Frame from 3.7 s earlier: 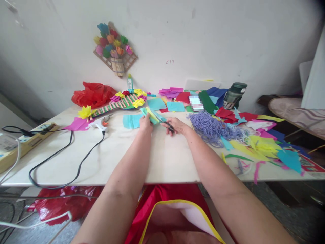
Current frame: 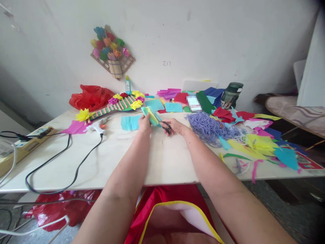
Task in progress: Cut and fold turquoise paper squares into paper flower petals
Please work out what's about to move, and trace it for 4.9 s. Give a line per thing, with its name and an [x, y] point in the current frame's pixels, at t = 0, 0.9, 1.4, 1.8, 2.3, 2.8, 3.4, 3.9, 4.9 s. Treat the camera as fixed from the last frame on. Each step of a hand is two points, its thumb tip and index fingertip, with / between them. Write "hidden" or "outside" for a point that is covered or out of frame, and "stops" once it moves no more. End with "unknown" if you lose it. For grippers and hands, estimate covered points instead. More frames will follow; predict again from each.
left hand: [150, 110]/[149, 114] [152, 110]/[151, 114] [152, 110]/[151, 115] [151, 110]/[150, 115] [151, 110]/[150, 115] [153, 110]/[151, 115] [155, 112]/[154, 115] [155, 111]/[153, 114] [158, 112]/[156, 116]
right hand: [159, 124]/[160, 128] [158, 120]/[162, 126] [158, 120]/[163, 126] [158, 121]/[162, 126] [157, 121]/[159, 125] [158, 120]/[160, 123] [159, 118]/[160, 119] [159, 119]/[160, 118] [161, 116]/[162, 117]

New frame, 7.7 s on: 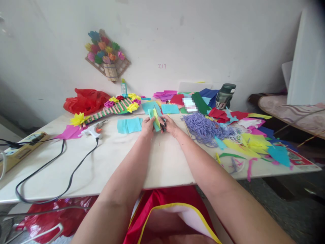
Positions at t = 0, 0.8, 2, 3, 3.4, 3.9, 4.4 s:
right hand: [158, 118]/[158, 118] [156, 119]/[160, 116] [159, 117]/[160, 116] [162, 116]/[160, 116] stops

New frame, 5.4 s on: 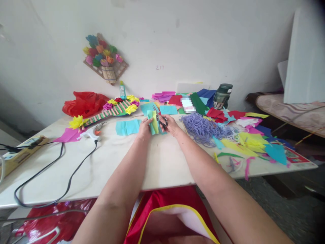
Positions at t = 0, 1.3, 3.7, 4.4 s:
left hand: [154, 119]/[153, 118] [149, 116]/[148, 118] [147, 115]/[146, 118] [152, 118]/[149, 120]
right hand: [159, 117]/[159, 117] [166, 125]/[168, 124] [160, 118]/[161, 120] [165, 116]/[163, 119]

